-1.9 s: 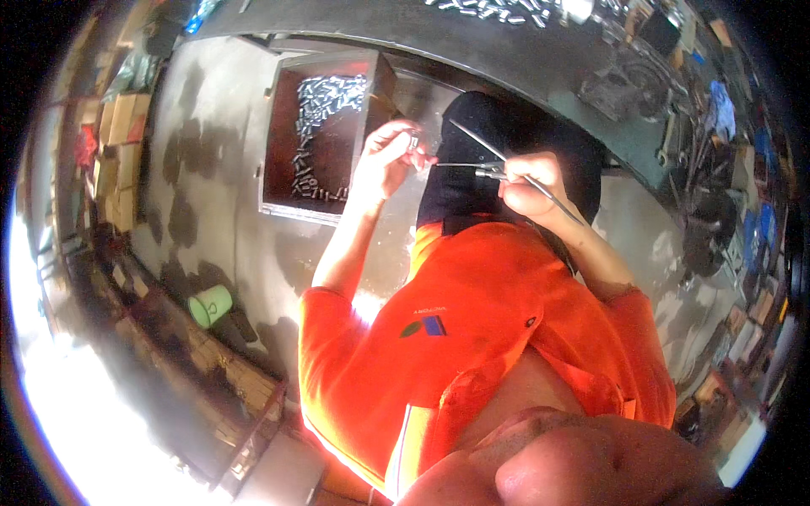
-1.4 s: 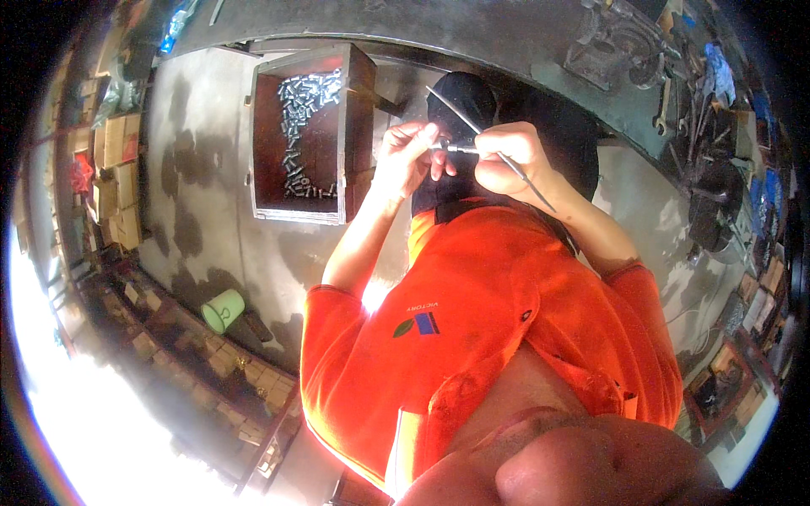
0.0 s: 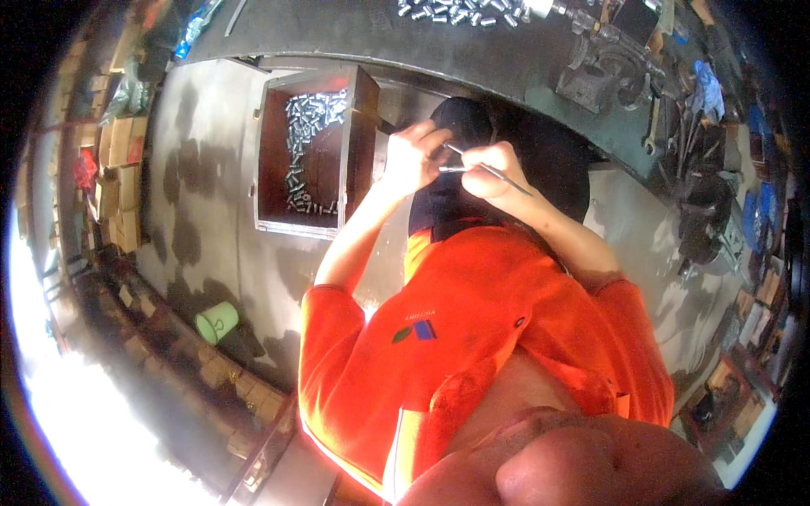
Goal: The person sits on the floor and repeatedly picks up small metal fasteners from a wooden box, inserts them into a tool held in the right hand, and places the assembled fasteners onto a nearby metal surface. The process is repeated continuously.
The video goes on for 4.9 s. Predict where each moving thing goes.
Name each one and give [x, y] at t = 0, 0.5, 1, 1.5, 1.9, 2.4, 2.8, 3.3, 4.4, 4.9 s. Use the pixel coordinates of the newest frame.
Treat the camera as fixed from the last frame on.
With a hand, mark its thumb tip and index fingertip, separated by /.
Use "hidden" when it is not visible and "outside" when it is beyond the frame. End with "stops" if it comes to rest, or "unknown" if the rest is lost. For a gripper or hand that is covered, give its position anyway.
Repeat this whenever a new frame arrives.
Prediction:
long thin metal rod: [486, 167] [518, 158] [503, 164] [497, 164] [489, 169] [493, 169] [498, 166] [500, 163] [504, 155] [503, 155]
short metal plug gauge: [461, 170] [501, 164] [487, 173] [481, 176] [473, 178] [468, 169] [476, 170] [480, 168] [484, 156] [484, 155]
small silver fastener: [439, 147] outside hidden hidden hidden hidden hidden hidden hidden hidden
small silver fastener: hidden hidden hidden hidden [339, 144] [436, 168] [454, 167] [460, 165] [462, 150] [464, 150]
left hand: [443, 150]/[447, 134] outside [294, 168]/[292, 159] [304, 170]/[304, 170] [345, 151]/[340, 138] [449, 182]/[453, 164] [453, 162]/[462, 173] [462, 158]/[469, 158] [462, 140]/[470, 138] [466, 145]/[474, 145]
right hand: [469, 176]/[485, 180] [506, 179]/[526, 179] [499, 185]/[515, 188] [486, 192]/[513, 189] [478, 191]/[495, 190] [479, 188]/[499, 185] [483, 185]/[507, 185] [484, 181]/[501, 181] [488, 170]/[505, 173] [488, 167]/[508, 173]

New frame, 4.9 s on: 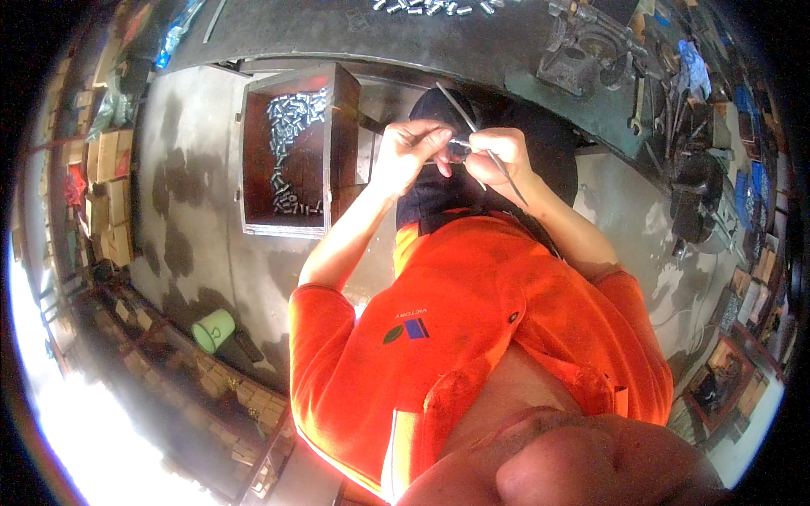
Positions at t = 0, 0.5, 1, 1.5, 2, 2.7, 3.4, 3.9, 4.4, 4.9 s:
long thin metal rod: [485, 143] [491, 135] [493, 133] [494, 165] [498, 161] [457, 136] [502, 129] [489, 127] [484, 121] [472, 127]
short metal plug gauge: [466, 144] [469, 136] [470, 135] [476, 173] [478, 167] [439, 144] [482, 130] [472, 133] [479, 135] [473, 136]
small silver fastener: [445, 140] [445, 132] [449, 131] [403, 124] [405, 121] hidden hidden hidden hidden hidden
left hand: [447, 135]/[455, 135] [443, 126]/[454, 125] [449, 132]/[454, 123] [411, 125]/[410, 113] [412, 123]/[410, 110] [437, 136]/[437, 121] [408, 23]/[419, 24] [451, 124]/[467, 128] [444, 137]/[460, 129] [419, 134]/[433, 130]
right hand: [470, 156]/[491, 161] [475, 151]/[489, 158] [477, 144]/[491, 155] [489, 187]/[510, 188] [485, 177]/[504, 182] [445, 150]/[456, 157] [490, 144]/[507, 147] [480, 141]/[497, 150] [492, 144]/[510, 148] [488, 145]/[504, 151]

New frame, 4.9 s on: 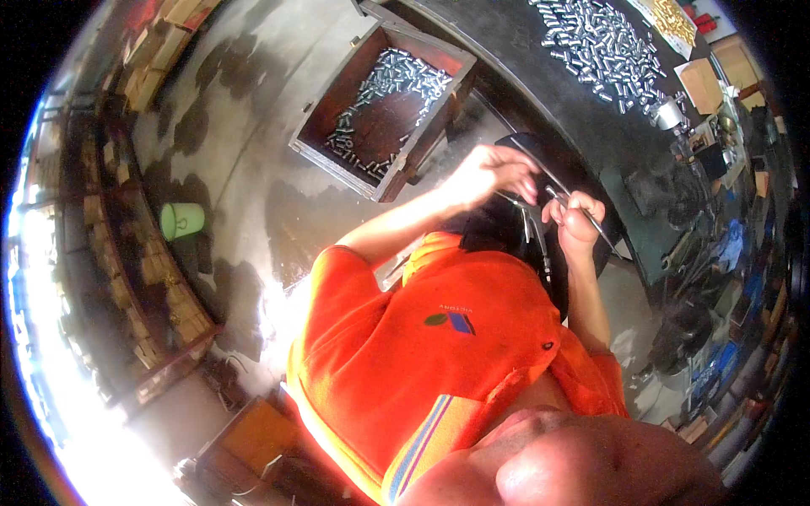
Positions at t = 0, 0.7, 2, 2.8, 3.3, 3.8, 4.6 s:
long thin metal rod: [563, 190] [542, 219] [568, 225] [572, 214] [569, 247] [582, 216] [563, 213]
short metal plug gauge: [559, 197] hidden [545, 219] [551, 207] [548, 245] [565, 210] [550, 216]
small silver fastener: hidden hidden [520, 191] [530, 187] [499, 162] [522, 142] hidden
left hand: [526, 168]/[536, 172] [326, 126]/[326, 124] [518, 176]/[529, 188] [529, 198]/[535, 185] [501, 168]/[509, 159] [528, 148]/[536, 138] [346, 118]/[350, 111]
right hand: [567, 212]/[575, 223] [527, 229]/[533, 241] [548, 233]/[560, 244] [554, 221]/[563, 231] [556, 265]/[573, 267] [567, 225]/[576, 237] [552, 229]/[564, 238]

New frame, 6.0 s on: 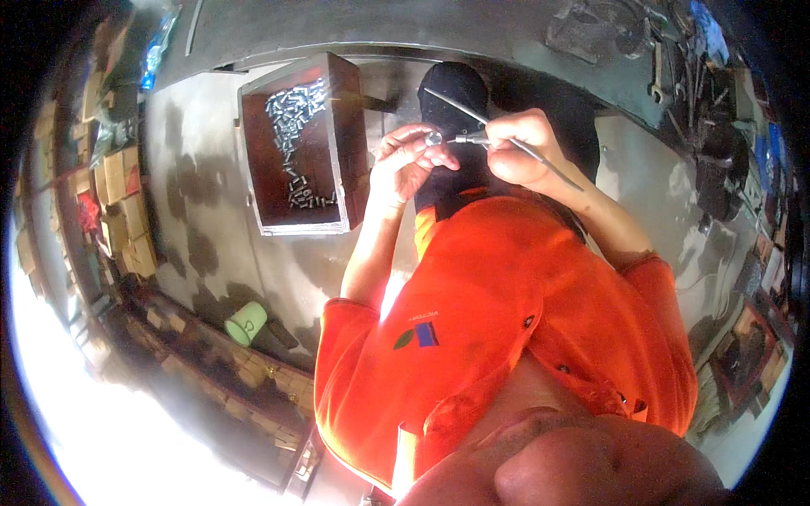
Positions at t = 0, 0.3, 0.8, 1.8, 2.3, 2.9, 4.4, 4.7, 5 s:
long thin metal rod: [506, 135] [498, 144] [507, 126] [515, 120] [520, 126] [503, 132] [488, 132] [517, 132] [505, 163]
short metal plug gauge: [477, 139] [471, 141] [485, 133] [488, 126] [495, 135] [486, 145] [469, 140] [492, 140] [482, 178]
small silver fastener: [433, 139] [449, 142] [430, 122] [427, 86] hidden hidden hidden hidden hidden
small silver fastener: hidden hidden hidden hidden hidden hidden [449, 138] [408, 122] [400, 126]
left hand: [413, 143]/[431, 129] [437, 144]/[450, 136] [444, 129]/[443, 115] [437, 91]/[436, 75] [331, 7]/outside [311, 177]/[303, 173] [451, 146]/[451, 129] [421, 124]/[418, 113] [408, 128]/[405, 116]
right hand: [491, 156]/[512, 155] [484, 161]/[507, 159] [497, 148]/[516, 150] [501, 138]/[517, 142] [513, 151]/[534, 153] [495, 158]/[516, 155] [472, 155]/[481, 157] [500, 151]/[516, 155] [502, 188]/[527, 181]

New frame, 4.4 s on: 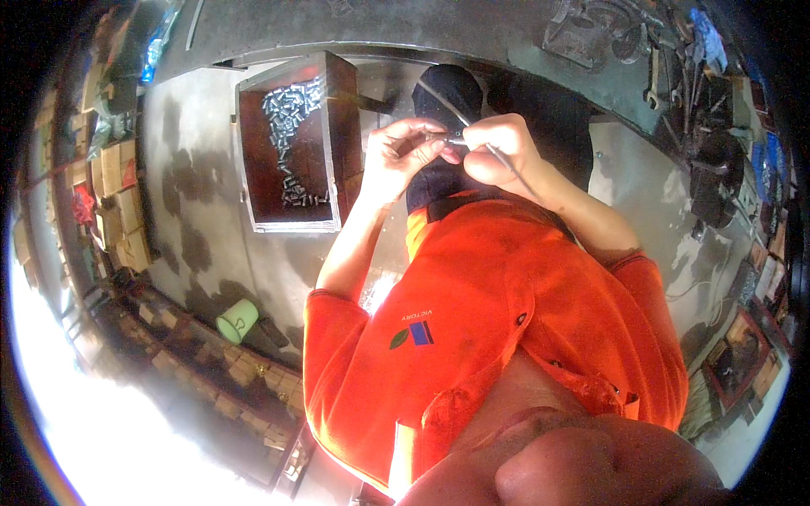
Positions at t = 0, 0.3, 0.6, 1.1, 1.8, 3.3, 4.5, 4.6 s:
long thin metal rod: [481, 134] [510, 134] [497, 165] [482, 131] [494, 138] [490, 141] [485, 160] [461, 143]
short metal plug gauge: [462, 142] [485, 142] [474, 179] [453, 138] [481, 153] [459, 145] [452, 168] [437, 151]
small silver fastener: [442, 139] [402, 123] [394, 127] [401, 111] hidden hidden hidden hidden
small silver fastener: hidden hidden hidden hidden hidden [419, 144] [403, 139] hidden
left hand: [444, 147]/[444, 130] [415, 126]/[412, 114] [402, 129]/[400, 118] [411, 115]/[411, 101] [271, 102]/[269, 90] [400, 127]/[430, 146] [414, 136]/[414, 122] [428, 134]/[427, 118]
right hand: [464, 156]/[474, 159] [493, 153]/[509, 157] [493, 190]/[518, 183] [465, 149]/[484, 148] [490, 167]/[511, 163] [475, 166]/[502, 159] [465, 175]/[484, 173] [448, 160]/[463, 156]

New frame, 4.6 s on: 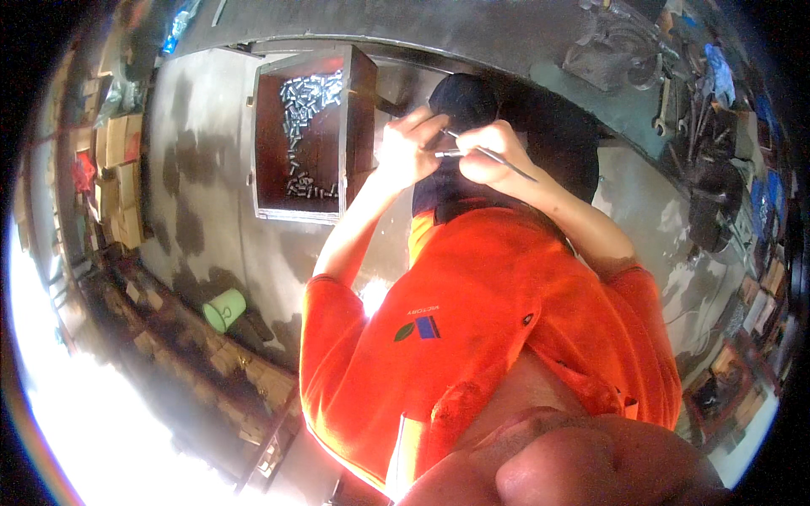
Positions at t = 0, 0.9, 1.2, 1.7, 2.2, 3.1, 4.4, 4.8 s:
long thin metal rod: [478, 148] [508, 146] [502, 145] [503, 152] [519, 156] [500, 151] [530, 131] [536, 137]
short metal plug gauge: [454, 153] [492, 158] [485, 156] [482, 161] [493, 159] [476, 150] [507, 135] [513, 143]
small silver fastener: hidden hidden hidden [322, 147] [425, 127] [456, 150] [446, 80] hidden
left hand: [444, 137]/[446, 121] [292, 148]/[291, 142] [308, 176]/[302, 168] [316, 135]/[323, 137] [413, 121]/[425, 116] [463, 157]/[464, 141] [451, 88]/[451, 71] outside
right hand: [464, 163]/[479, 160] [501, 172]/[522, 169] [495, 171]/[515, 168] [495, 176]/[514, 173] [505, 174]/[525, 173] [484, 169]/[504, 168] [516, 149]/[533, 156] [523, 159]/[545, 165]

